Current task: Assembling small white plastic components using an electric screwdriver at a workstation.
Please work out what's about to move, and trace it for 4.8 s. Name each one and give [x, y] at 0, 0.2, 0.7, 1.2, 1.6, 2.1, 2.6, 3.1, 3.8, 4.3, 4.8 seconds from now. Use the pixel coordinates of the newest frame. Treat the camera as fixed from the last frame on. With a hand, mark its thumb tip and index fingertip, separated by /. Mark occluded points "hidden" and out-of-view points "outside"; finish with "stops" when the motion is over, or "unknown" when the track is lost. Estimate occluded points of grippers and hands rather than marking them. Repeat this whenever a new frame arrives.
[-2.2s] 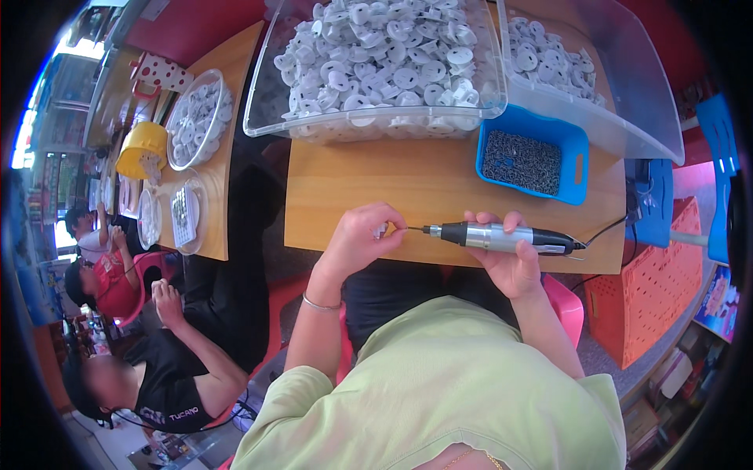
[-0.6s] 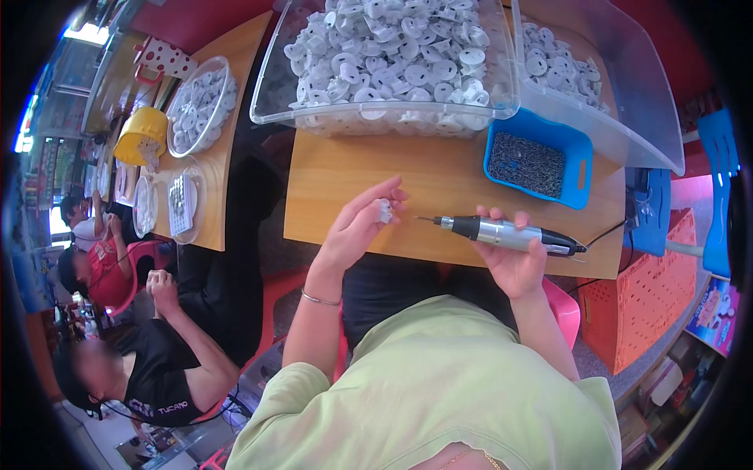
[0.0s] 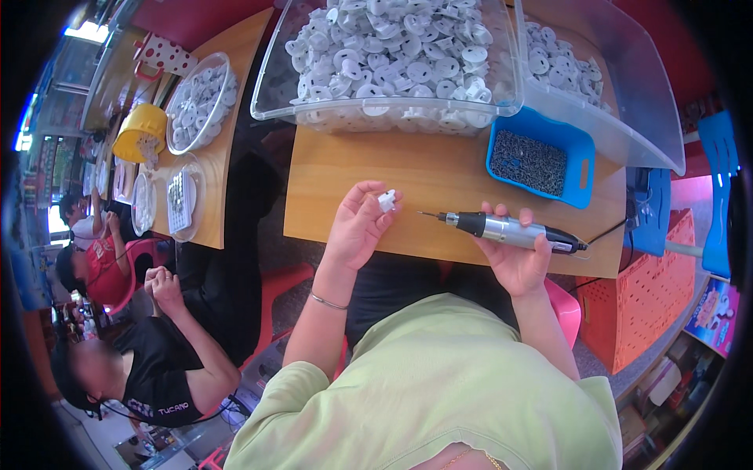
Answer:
small round white plastic component: [387, 201] [382, 200] [395, 203] [403, 206] [406, 204] [411, 205] stops
left hand: [371, 189]/[383, 188] [365, 186]/[379, 185] [389, 201]/[395, 180] [402, 210]/[406, 184] [404, 207]/[408, 182] [409, 207]/[412, 186] [408, 208]/[414, 187] [410, 208]/[414, 189] stops

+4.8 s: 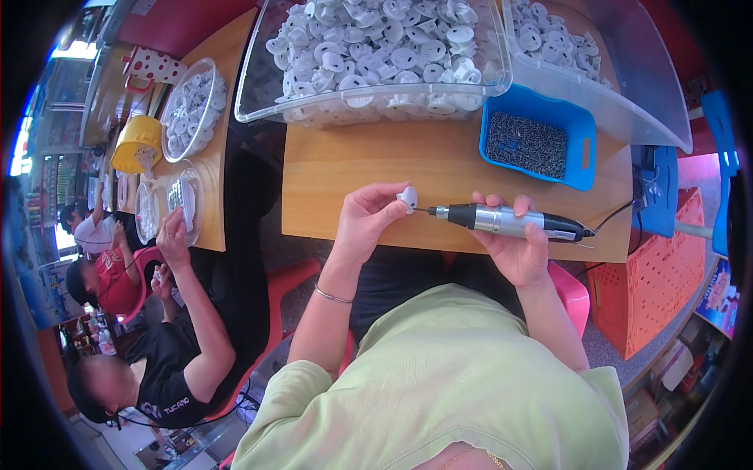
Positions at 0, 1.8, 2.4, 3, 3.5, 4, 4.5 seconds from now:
silver and black electric screwdriver: [508, 221] hidden [508, 223] [525, 214] stops
left hand: [409, 202]/[410, 183] [403, 194]/[411, 180] [409, 197]/[417, 185] [396, 175]/[406, 172] [438, 177]/[430, 173] [431, 180]/[421, 170] [425, 181]/[417, 171]

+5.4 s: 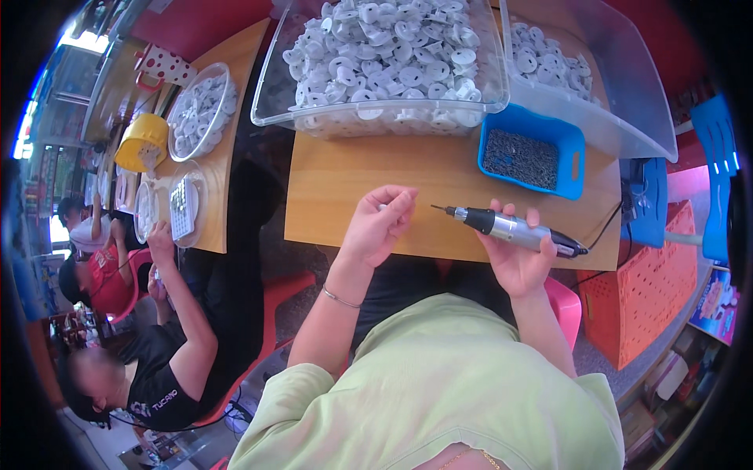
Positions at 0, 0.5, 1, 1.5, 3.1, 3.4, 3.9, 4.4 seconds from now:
silver and black electric screwdriver: [514, 230] [515, 254] [512, 254] [513, 256] [511, 246] [511, 246] [511, 245] [530, 240]
small round white plastic component: hidden [406, 234] [405, 235] [393, 221] [394, 218] [400, 223] [402, 226] [410, 202]
left hand: [411, 194]/[416, 194] [404, 199]/[424, 207] [407, 201]/[425, 216] [418, 209]/[421, 219] [417, 200]/[428, 208] [412, 196]/[431, 209] [401, 187]/[432, 206] [397, 193]/[411, 176]
right hand: [553, 237]/[539, 223] [546, 284]/[539, 254] [545, 280]/[536, 253] [534, 283]/[533, 252] [534, 268]/[530, 239] unknown

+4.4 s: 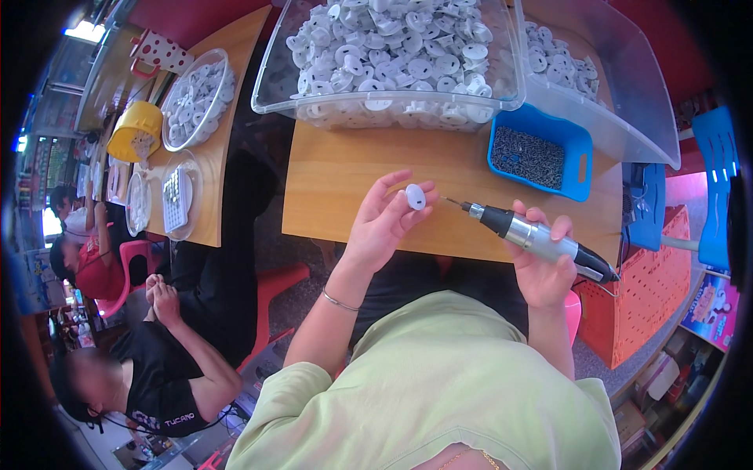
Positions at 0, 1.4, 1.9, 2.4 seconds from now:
silver and black electric screwdriver: [539, 240] [521, 248] stops
right hand: [570, 255]/[559, 233] [546, 270]/[541, 242] stops

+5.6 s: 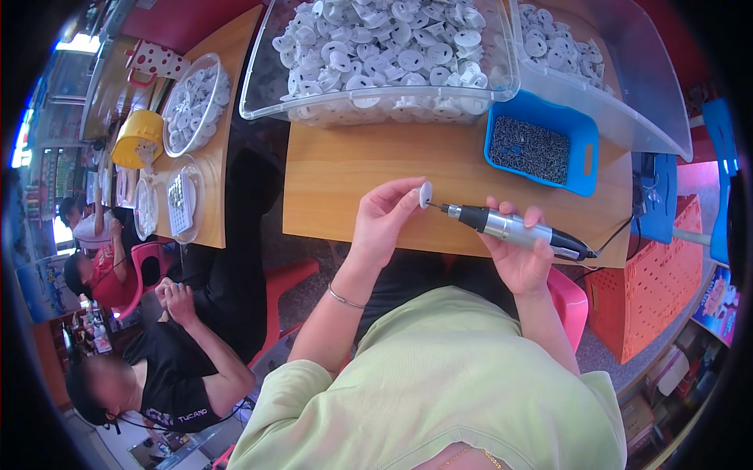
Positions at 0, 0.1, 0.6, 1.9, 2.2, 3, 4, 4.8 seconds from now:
silver and black electric screwdriver: [516, 230] [516, 230] [517, 231] [520, 233] [598, 217] [609, 177] [571, 228] [543, 235]
left hand: [419, 190]/[426, 177] [419, 190]/[426, 177] [419, 191]/[426, 178] [463, 97]/[460, 79] [454, 89]/[458, 75] [437, 90]/[445, 79] [461, 217]/[449, 182] [434, 198]/[433, 192]
right hand: [543, 236]/[535, 223] [542, 236]/[535, 223] [540, 238]/[533, 222] [536, 239]/[535, 228] [587, 226]/[597, 203] [583, 162]/[590, 152] [616, 243]/[600, 223] [581, 247]/[565, 229]

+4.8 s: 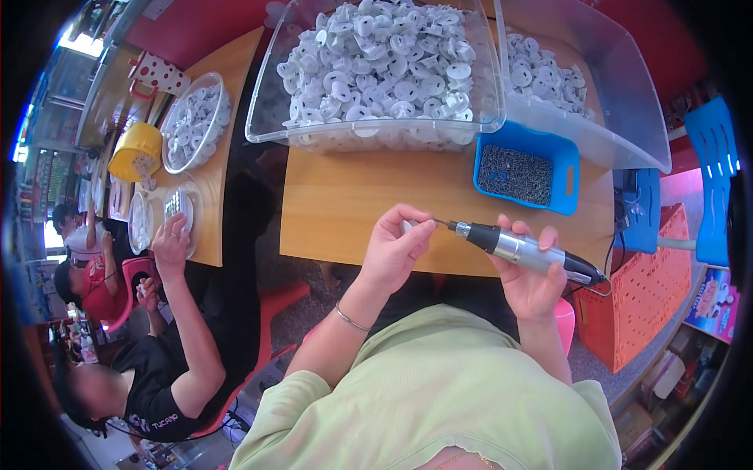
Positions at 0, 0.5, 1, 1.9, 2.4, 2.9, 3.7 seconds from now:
silver and black electric screwdriver: [527, 251] [529, 252] [525, 257] [522, 262] [519, 267] stops
small round white plastic component: [407, 228] [407, 227] [414, 243] [398, 232] hidden hidden [412, 217]
left hand: [427, 221]/[426, 215] [425, 215]/[431, 212] [417, 211]/[431, 216] [418, 223]/[422, 223] [415, 228]/[424, 226] [414, 227]/[426, 225] [399, 212]/[412, 196]
right hand: [563, 260]/[548, 245] [564, 261]/[549, 246] [558, 268]/[544, 250] [547, 278]/[538, 254] [546, 289]/[537, 260] stops

